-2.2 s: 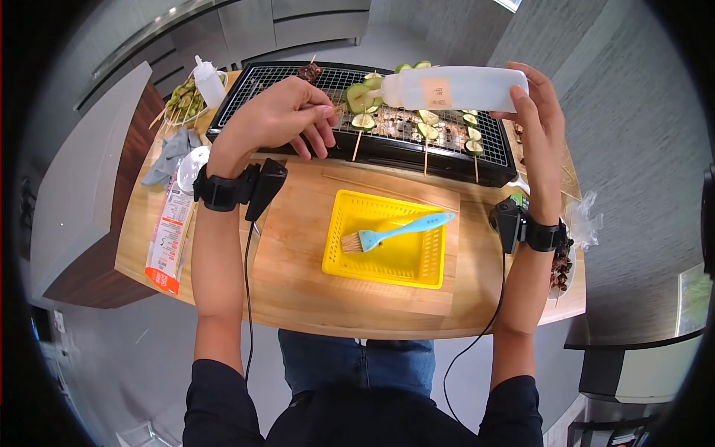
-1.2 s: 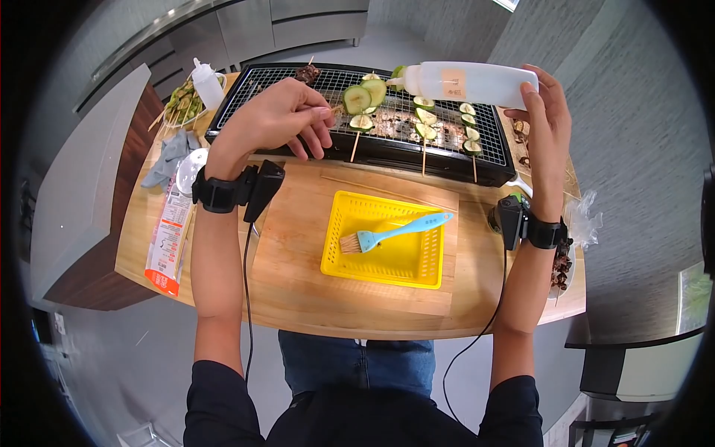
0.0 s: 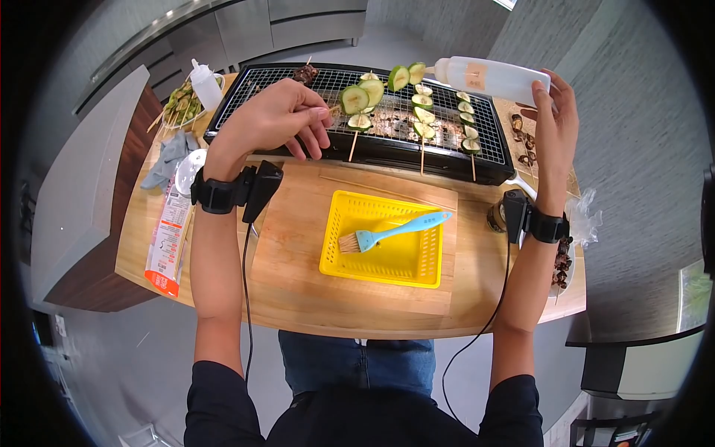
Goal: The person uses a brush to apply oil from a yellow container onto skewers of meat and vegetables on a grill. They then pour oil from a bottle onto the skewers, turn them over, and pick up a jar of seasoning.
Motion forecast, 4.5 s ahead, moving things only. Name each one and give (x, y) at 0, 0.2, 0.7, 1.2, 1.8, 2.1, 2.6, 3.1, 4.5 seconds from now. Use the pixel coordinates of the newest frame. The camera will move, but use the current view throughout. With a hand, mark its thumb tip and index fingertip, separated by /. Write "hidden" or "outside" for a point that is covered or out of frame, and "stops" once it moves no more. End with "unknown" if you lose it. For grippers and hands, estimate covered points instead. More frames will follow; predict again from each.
translucent squeeze bottle with orange label: (489, 78) (492, 77) (494, 74) (490, 75) (484, 77) (478, 77) (472, 78) (469, 77) (473, 62)
zucchini slice skewer: (383, 86) (384, 86) (384, 86) (383, 87) (384, 86) (382, 86) (384, 88) (385, 89) (256, 75)

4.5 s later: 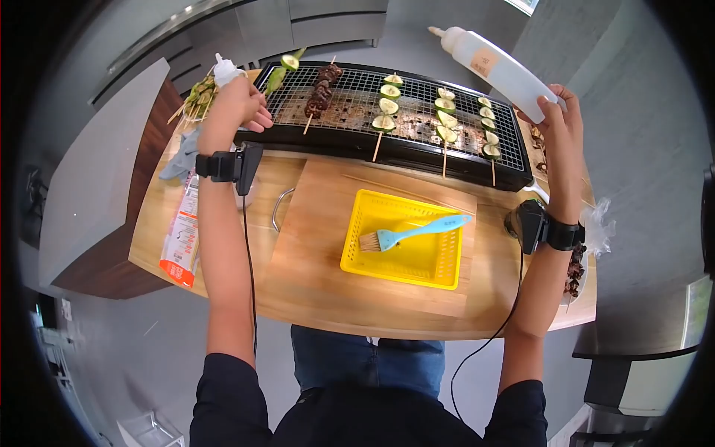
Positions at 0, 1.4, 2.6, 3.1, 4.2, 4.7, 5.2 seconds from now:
translucent squeeze bottle with orange label: (497, 69) (529, 116) (542, 149) (557, 164) (530, 180) (532, 184) (548, 179)
zucchini slice skewer: (281, 72) (289, 89) stops
left hand: (261, 94)/(263, 104) (371, 140)/(363, 141) (378, 197)/(387, 189) (370, 187)/(377, 181) stops
right hand: (542, 94)/(545, 87) (504, 122)/(498, 92) (528, 161)/(526, 125) (542, 168)/(547, 133) (532, 178)/(533, 149) (533, 177)/(536, 140) (546, 148)/(554, 120)

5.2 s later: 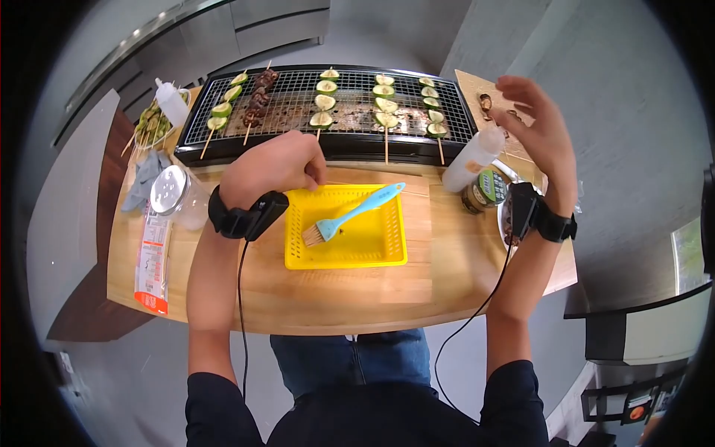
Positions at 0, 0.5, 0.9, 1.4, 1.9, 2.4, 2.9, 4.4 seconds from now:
zucchini slice skewer: (432, 107) (432, 107) (432, 107) (432, 107) (432, 107) (432, 107) (432, 107) (410, 104)
left hand: (308, 190)/(316, 178) (320, 137)/(301, 149) (307, 123)/(289, 148) (324, 145)/(308, 159) (314, 136)/(305, 150) (312, 132)/(304, 152) (323, 141)/(308, 159) (310, 133)/(295, 154)
right hand: (489, 116)/(495, 87) (394, 176)/(391, 159) (386, 146)/(403, 152) (383, 149)/(394, 160) (388, 143)/(397, 158) (381, 144)/(389, 160) (413, 132)/(426, 140) (416, 146)/(423, 145)

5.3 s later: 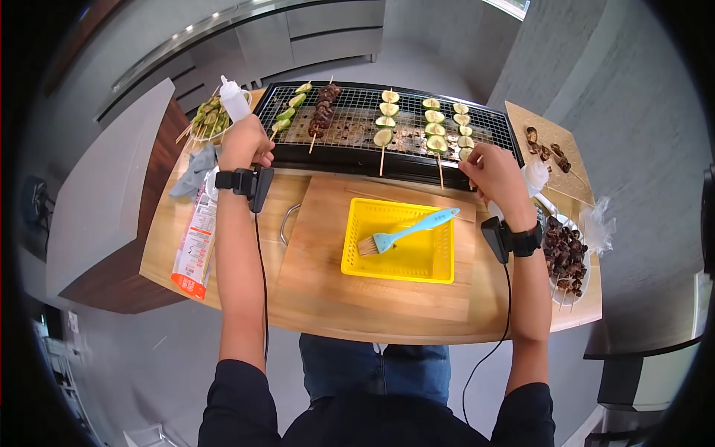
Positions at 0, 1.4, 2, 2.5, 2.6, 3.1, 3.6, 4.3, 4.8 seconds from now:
dark meat skewer: (323, 111) (323, 111) (324, 109) (339, 105) (345, 104) (337, 107) stops
left hand: (268, 146)/(265, 148) (328, 142)/(310, 153) (320, 145)/(312, 154) (319, 129)/(314, 142) (324, 125)/(319, 140) (327, 142)/(319, 156) (378, 149)/(362, 159) (384, 161)/(370, 171) (375, 146)/(368, 161)
right hand: (462, 165)/(472, 173) (437, 174)/(449, 178) (444, 179)/(453, 179) (447, 176)/(455, 178) (447, 171)/(455, 174) (442, 171)/(447, 181) (460, 158)/(468, 171) (463, 178)/(475, 175) (476, 166)/(481, 175)

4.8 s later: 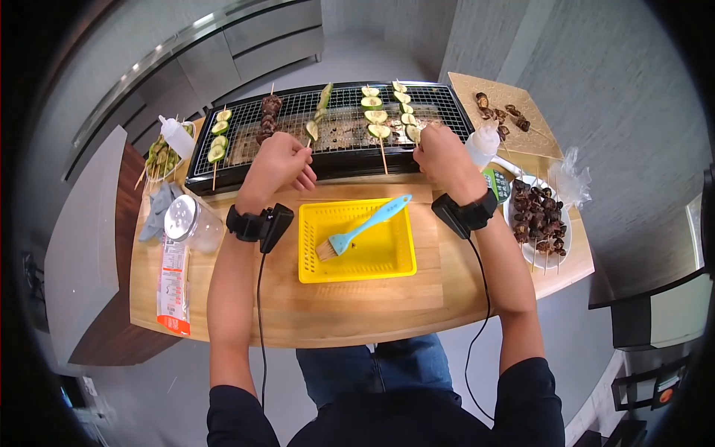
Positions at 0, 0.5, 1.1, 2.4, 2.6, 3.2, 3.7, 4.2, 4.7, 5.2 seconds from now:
zucchini slice skewer: (374, 113) (374, 113) (374, 113) (374, 113) (374, 113) (361, 106) (349, 108) stops
zucchini slice skewer: (407, 112) (413, 112) (415, 110) (418, 107) (418, 103) (413, 108) stops
left hand: (311, 150)/(307, 166) (317, 154)/(311, 173) (322, 162)/(313, 178) (386, 156)/(367, 173) (392, 161)/(372, 175) (338, 147)/(332, 163) (337, 155)/(333, 169) (307, 153)/(292, 166) (323, 159)/(308, 177) (317, 159)/(307, 176)
right hand: (421, 145)/(429, 153) (425, 146)/(432, 158) (428, 150)/(426, 153) (392, 149)/(396, 157) (405, 144)/(409, 149) (420, 156)/(428, 151) (426, 151)/(427, 151) (425, 152)/(434, 163) (421, 154)/(430, 164) (424, 152)/(428, 153)

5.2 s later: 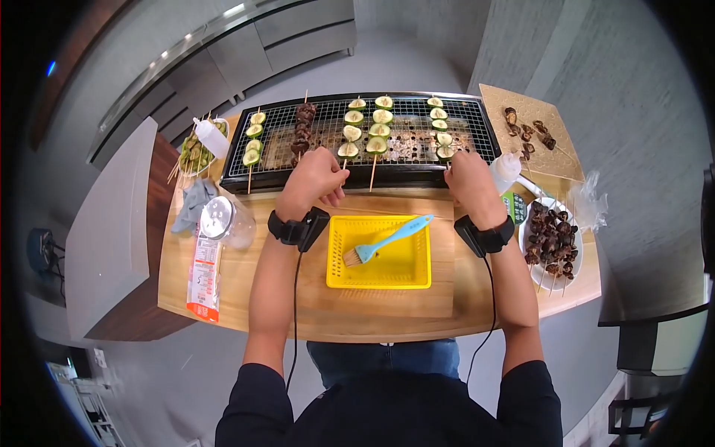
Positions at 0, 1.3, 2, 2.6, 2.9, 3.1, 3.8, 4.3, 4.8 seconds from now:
zucchini slice skewer: (440, 127) (448, 129) (437, 133) (401, 131) stops
left hand: (348, 174)/(338, 188) (352, 173)/(343, 189) (369, 175)/(362, 190) (377, 175)/(378, 187) (377, 174)/(380, 187) (380, 171)/(383, 182) (376, 175)/(375, 184) (375, 177)/(376, 188) (377, 171)/(378, 186)
right hand: (449, 171)/(453, 172) (449, 167)/(456, 179) (419, 171)/(425, 184) (394, 182)/(395, 195) (386, 179)/(387, 194) (384, 178)/(382, 194) (386, 189)/(376, 194) (389, 191)/(382, 196) (389, 181)/(382, 197)

